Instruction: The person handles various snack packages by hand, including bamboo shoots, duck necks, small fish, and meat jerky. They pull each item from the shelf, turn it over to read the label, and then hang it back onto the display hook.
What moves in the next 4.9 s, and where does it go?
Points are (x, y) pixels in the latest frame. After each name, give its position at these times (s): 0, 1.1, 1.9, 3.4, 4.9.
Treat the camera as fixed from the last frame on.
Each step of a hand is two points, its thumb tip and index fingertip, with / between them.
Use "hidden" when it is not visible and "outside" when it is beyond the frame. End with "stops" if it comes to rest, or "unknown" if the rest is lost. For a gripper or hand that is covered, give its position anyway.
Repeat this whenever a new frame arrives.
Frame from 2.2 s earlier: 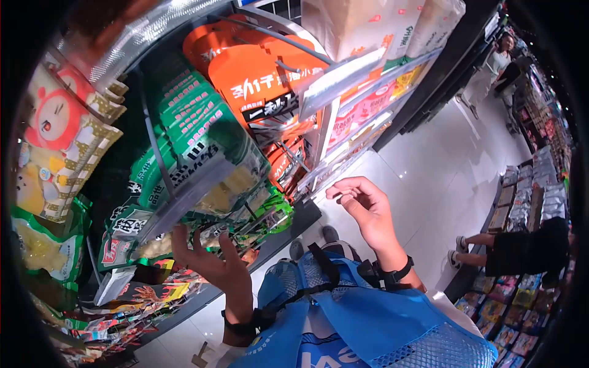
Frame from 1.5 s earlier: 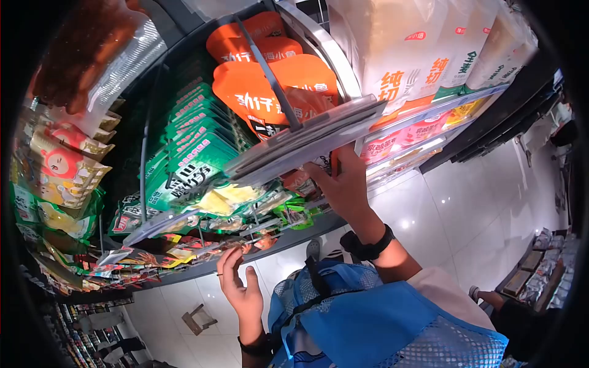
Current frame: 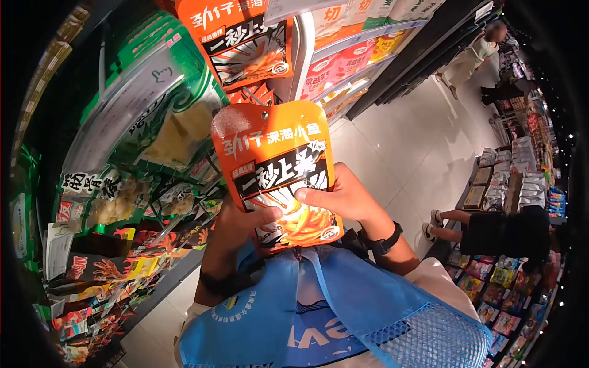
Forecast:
orange small-fish snack pouch: (279, 175) (275, 186) (281, 140) (267, 62) (253, 72)
left hand: (279, 215)/(275, 184) (267, 219)/(271, 195) (272, 176)/(276, 165) (264, 87)/(263, 87) (212, 239)/(220, 234)
right hand: (299, 198)/(291, 184) (306, 202)/(295, 187) (312, 163)/(301, 144) (299, 70)/(294, 67) (287, 216)/(281, 214)

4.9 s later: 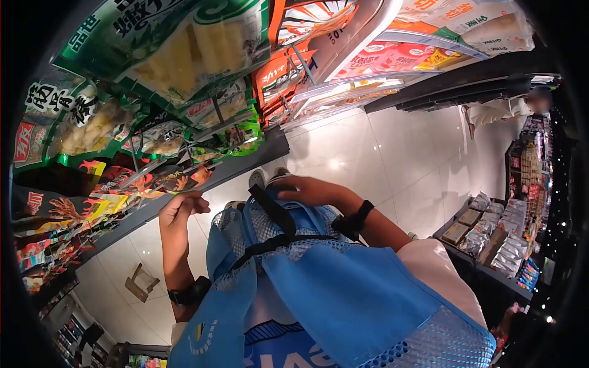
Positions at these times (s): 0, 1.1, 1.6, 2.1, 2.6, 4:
orange small-fish snack pouch: (283, 78) (283, 78) (283, 78) (283, 78) (287, 76) (320, 178)
left hand: (190, 198)/(201, 194) (215, 191)/(225, 183) (219, 192)/(229, 184) (220, 193)/(229, 184) (272, 115)/(249, 92) (300, 179)/(305, 181)
right hand: (282, 194)/(275, 189) (291, 211)/(278, 205) (292, 212)/(277, 206) (293, 210)/(278, 203) (305, 88)/(316, 66) (336, 189)/(328, 176)

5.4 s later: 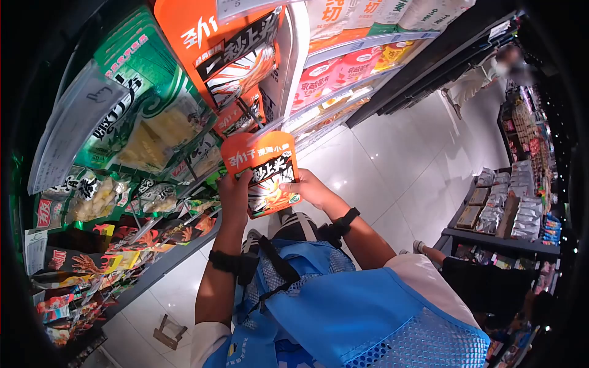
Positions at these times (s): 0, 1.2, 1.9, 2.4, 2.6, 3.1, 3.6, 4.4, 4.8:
orange small-fish snack pouch: (263, 173) (264, 158) (256, 134) (252, 118) (252, 118) hidden hidden hidden hidden
left hand: (250, 172)/(249, 167) (248, 159)/(246, 154) (242, 144)/(237, 141) (180, 254)/(186, 254) (186, 293)/(190, 292) (203, 352)/(205, 351) (184, 350)/(184, 348) (120, 274)/(119, 270) (122, 266)/(122, 262)
right hand: (281, 187)/(276, 180) (282, 168)/(278, 166) (275, 140)/(272, 135) (317, 236)/(317, 233) (316, 288)/(317, 288) (306, 301)/(305, 301) (282, 322)/(282, 320) (229, 336)/(230, 331) (232, 367)/(232, 366)

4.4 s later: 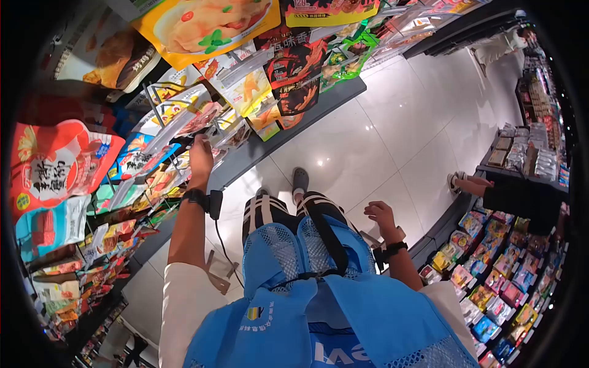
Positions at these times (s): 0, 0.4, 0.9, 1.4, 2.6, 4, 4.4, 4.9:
white and yellow meat snack pouch: hidden hidden hidden (228, 127) (228, 139) (321, 227) (314, 249) (336, 277)
left hand: (206, 142)/(205, 138) (212, 130)/(210, 128) (217, 130)/(213, 129) (215, 130)/(212, 122) (222, 157)/(219, 152) (317, 257)/(312, 228) (315, 272)/(312, 264) (308, 284)/(317, 276)
right hand: (372, 208)/(369, 205) (350, 275)/(348, 273) (331, 277)/(328, 275) (329, 285)/(327, 284) (338, 273)/(336, 271) (355, 247)/(356, 227) (338, 280)/(333, 255) (351, 290)/(345, 268)

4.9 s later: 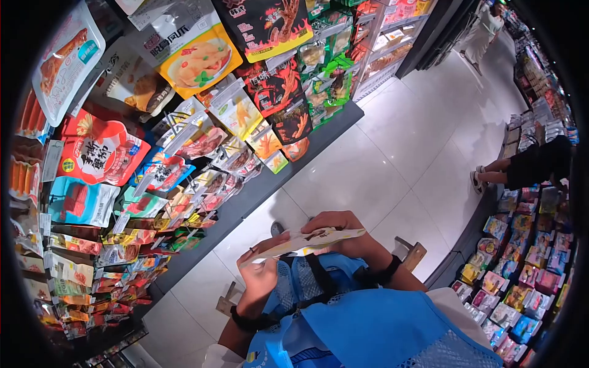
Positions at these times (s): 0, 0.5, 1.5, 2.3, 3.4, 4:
white and yellow meat snack pouch: (302, 243) (274, 236) (228, 166) hidden hidden hidden
left hand: (277, 250)/(284, 242) (261, 245)/(261, 240) (226, 176)/(224, 175) (224, 163)/(221, 165) (230, 182)/(232, 177) (231, 258)/(234, 257)
right hand: (317, 256)/(308, 232) (286, 226)/(283, 225) (372, 299)/(369, 301) (354, 275)/(353, 276) (367, 103)/(370, 96) (519, 66)/(509, 32)

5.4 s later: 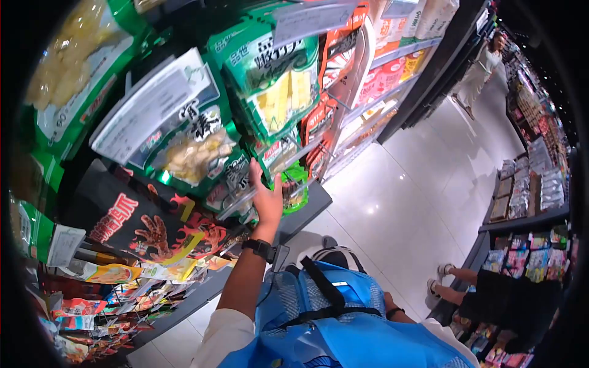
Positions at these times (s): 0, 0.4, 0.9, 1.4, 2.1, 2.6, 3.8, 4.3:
green bamboo shoot pouch: (281, 155) (287, 157) (315, 184) (345, 210) (333, 230) (328, 210) (293, 166) (285, 157)
left hand: (280, 177)/(253, 160) (285, 166)/(280, 164) (290, 178)/(288, 175) (332, 227)/(334, 214) (320, 241)/(330, 223) (314, 212)/(315, 206) (278, 163)/(281, 163) (293, 188)/(268, 177)
right hand: (372, 294)/(371, 297) (398, 243)/(396, 243) (342, 198)/(334, 197) (364, 227)/(356, 226) (365, 248)/(352, 237) (344, 216)/(337, 211) (300, 144)/(299, 144) (379, 230)/(372, 229)

